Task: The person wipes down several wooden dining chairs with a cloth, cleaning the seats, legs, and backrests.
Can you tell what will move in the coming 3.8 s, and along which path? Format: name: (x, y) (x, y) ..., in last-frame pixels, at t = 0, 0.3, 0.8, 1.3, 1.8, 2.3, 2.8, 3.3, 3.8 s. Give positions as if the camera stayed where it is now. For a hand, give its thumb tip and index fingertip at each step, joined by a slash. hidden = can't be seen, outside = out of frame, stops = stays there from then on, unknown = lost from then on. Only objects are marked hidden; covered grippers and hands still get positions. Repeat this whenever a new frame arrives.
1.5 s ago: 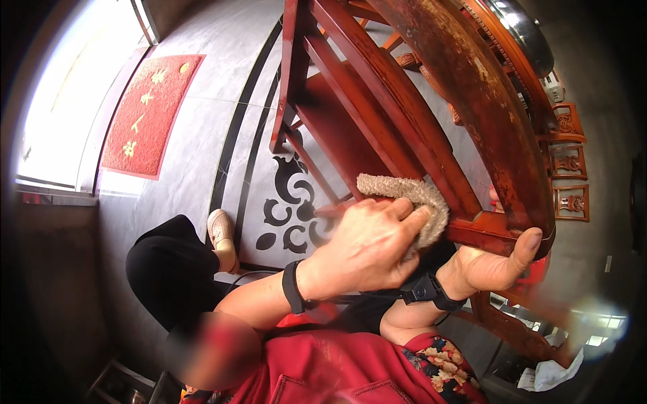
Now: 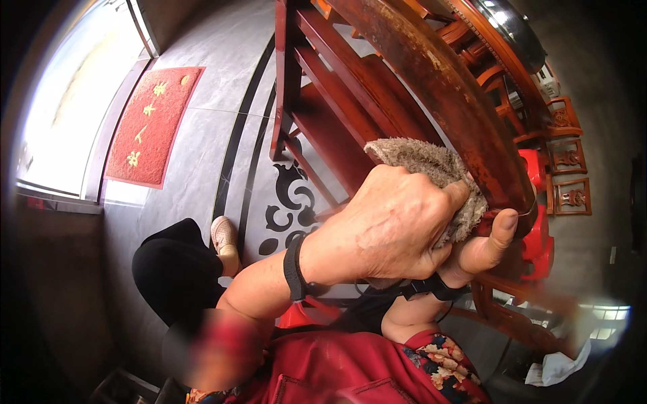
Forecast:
dark red wooden chair: (364, 116) (359, 125) (364, 136) (365, 128) (355, 135) (399, 119) (419, 111) (415, 120) (412, 115)
brown cleaning cloth: (435, 174) (380, 190) (283, 172) (302, 206) (298, 198) (273, 186) (381, 167) (362, 187) (395, 197)
left hand: (432, 239)/(452, 197) (388, 233)/(391, 210) (302, 182)/(287, 184) (300, 209)/(299, 209) (295, 184)/(301, 190) (271, 180)/(270, 176) (383, 194)/(388, 175) (353, 213)/(359, 202) (393, 200)/(394, 176)
right hand: (510, 209)/(500, 170) (503, 200)/(494, 161) (420, 177)/(451, 153) (389, 185)/(394, 180) (382, 190)/(386, 197) (468, 139)/(464, 152) (504, 127)/(492, 131) (507, 131)/(490, 138) (511, 132)/(497, 135)

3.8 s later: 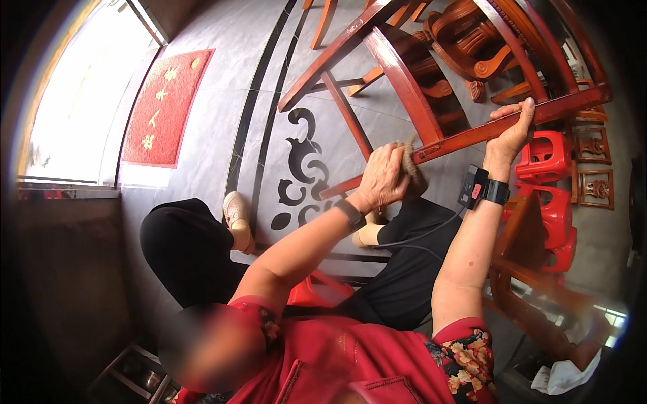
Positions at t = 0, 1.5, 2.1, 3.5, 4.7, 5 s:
brown cleaning cloth: (409, 170) (325, 189) (352, 180) (293, 187) (310, 81) (319, 70)
left hand: (408, 174)/(408, 147) (329, 196)/(336, 180) (358, 189)/(362, 167) (298, 187)/(297, 177) (313, 91)/(305, 67) (326, 79)/(317, 59)
right hand: (533, 101)/(519, 105) (529, 96)/(513, 103) (530, 98)/(518, 100) (537, 103)/(523, 105) (545, 114)/(528, 111) (548, 116)/(531, 113)

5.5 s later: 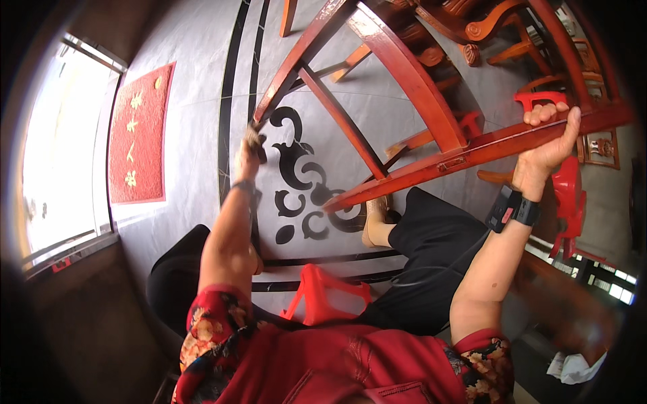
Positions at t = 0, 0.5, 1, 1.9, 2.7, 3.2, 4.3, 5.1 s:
dark red wooden chair: (425, 71) (428, 82) (440, 81) (442, 80) (445, 84) (395, 91) (312, 77) (325, 77)
brown cleaning cloth: (256, 141) (309, 51) (379, 158) (372, 160) (396, 122) (382, 149) (245, 126) (264, 193)
left hand: (263, 142)/(252, 139) (318, 78)/(307, 70) (377, 175)/(376, 167) (366, 172)/(365, 163) (445, 162)/(442, 116) (377, 185)/(380, 170) (261, 166)/(256, 121) (273, 212)/(259, 191)
right hand: (578, 113)/(558, 107) (573, 109)/(554, 103) (565, 102)/(550, 96) (563, 96)/(546, 100) (486, 102)/(471, 90) (462, 111)/(467, 108) (410, 126)/(421, 132) (607, 159)/(597, 133)

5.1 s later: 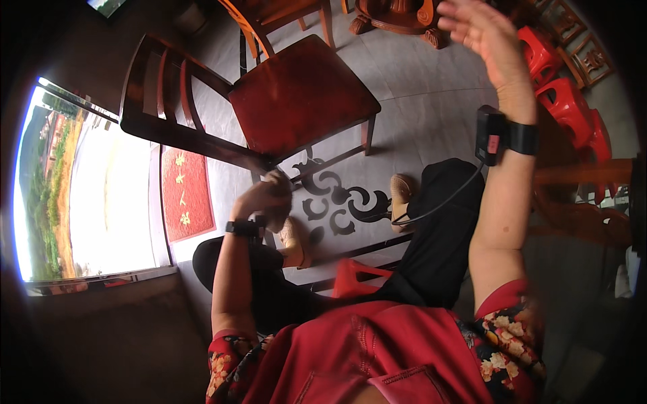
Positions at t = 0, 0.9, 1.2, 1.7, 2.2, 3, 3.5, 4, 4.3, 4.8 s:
dark red wooden chair: (293, 101) (293, 101) (293, 101) (296, 106) (294, 106) (293, 108) (295, 107) (295, 108) (294, 107) (292, 116)
brown cleaning cloth: (277, 192) (329, 194) (330, 172) (372, 166) (333, 181) (292, 196) (311, 179) (291, 194) (320, 176) (360, 163)
left hand: (285, 204)/(275, 193) (334, 195)/(326, 192) (339, 178)/(333, 161) (376, 167)/(369, 155) (338, 171)/(337, 168) (299, 201)/(285, 186) (324, 180)/(315, 171) (296, 198)/(279, 187) (335, 179)/(328, 171) (365, 164)/(361, 154)
right hand: (466, 3)/outside (497, 6)/(489, 1) (356, 103)/(363, 87) (359, 116)/(356, 91) (362, 117)/(351, 92) (362, 128)/(353, 99) (362, 127)/(351, 93) (360, 128)/(351, 91) stops

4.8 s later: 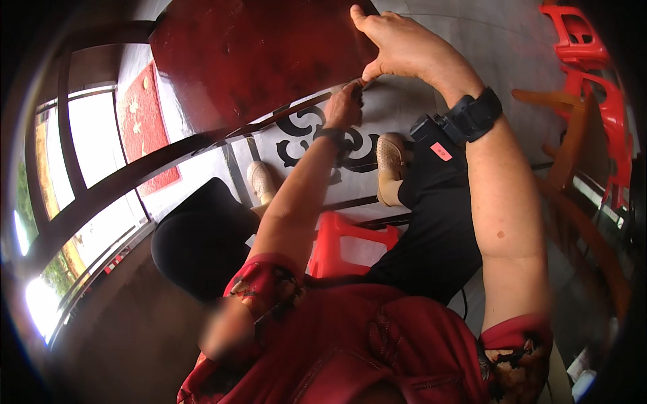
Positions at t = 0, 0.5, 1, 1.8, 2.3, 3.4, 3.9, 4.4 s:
brown cleaning cloth: (355, 96) (396, 93) (361, 94) (382, 88) (374, 92) (273, 118) (358, 100) (289, 108)
left hand: (361, 99)/(357, 84) (361, 80)/(366, 71) (370, 89)/(372, 89) (356, 71)/(382, 67) (368, 73)/(383, 78) (288, 121)/(279, 107) (350, 96)/(355, 90) (263, 109)/(274, 94)
right hand: (371, 73)/(359, 8) (376, 65)/(366, 8) (379, 69)/(369, 7) (379, 71)/(368, 12) (380, 62)/(369, 2) (381, 68)/(372, 6) (374, 68)/(361, 7) (365, 66)/(356, 7)

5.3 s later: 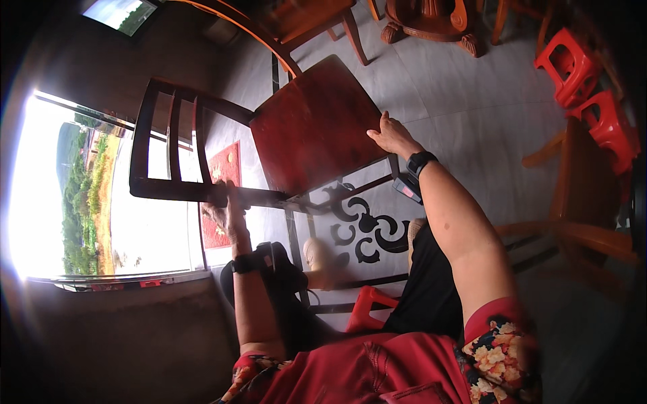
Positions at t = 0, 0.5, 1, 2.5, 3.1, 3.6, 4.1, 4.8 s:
dark red wooden chair: (306, 131) (306, 135) (286, 138) (234, 154) (217, 161) (223, 161) (253, 142) (257, 156)
brown cleaning cloth: (220, 196) (232, 181) (212, 196) (181, 227) (178, 227) (176, 228) (202, 217) (205, 212)
left hand: (228, 183)/(226, 185) (232, 183)/(232, 179) (202, 197)/(214, 189) (172, 221)/(182, 220) (170, 236)/(181, 235) (171, 226)/(182, 226) (178, 213)/(189, 212) (198, 201)/(203, 198)
right hand: (368, 132)/(387, 113) (364, 133)/(388, 121) (331, 157)/(346, 127) (306, 190)/(307, 185) (303, 192)/(306, 183) (306, 195)/(310, 184) (329, 184)/(330, 169) (324, 137)/(325, 147)

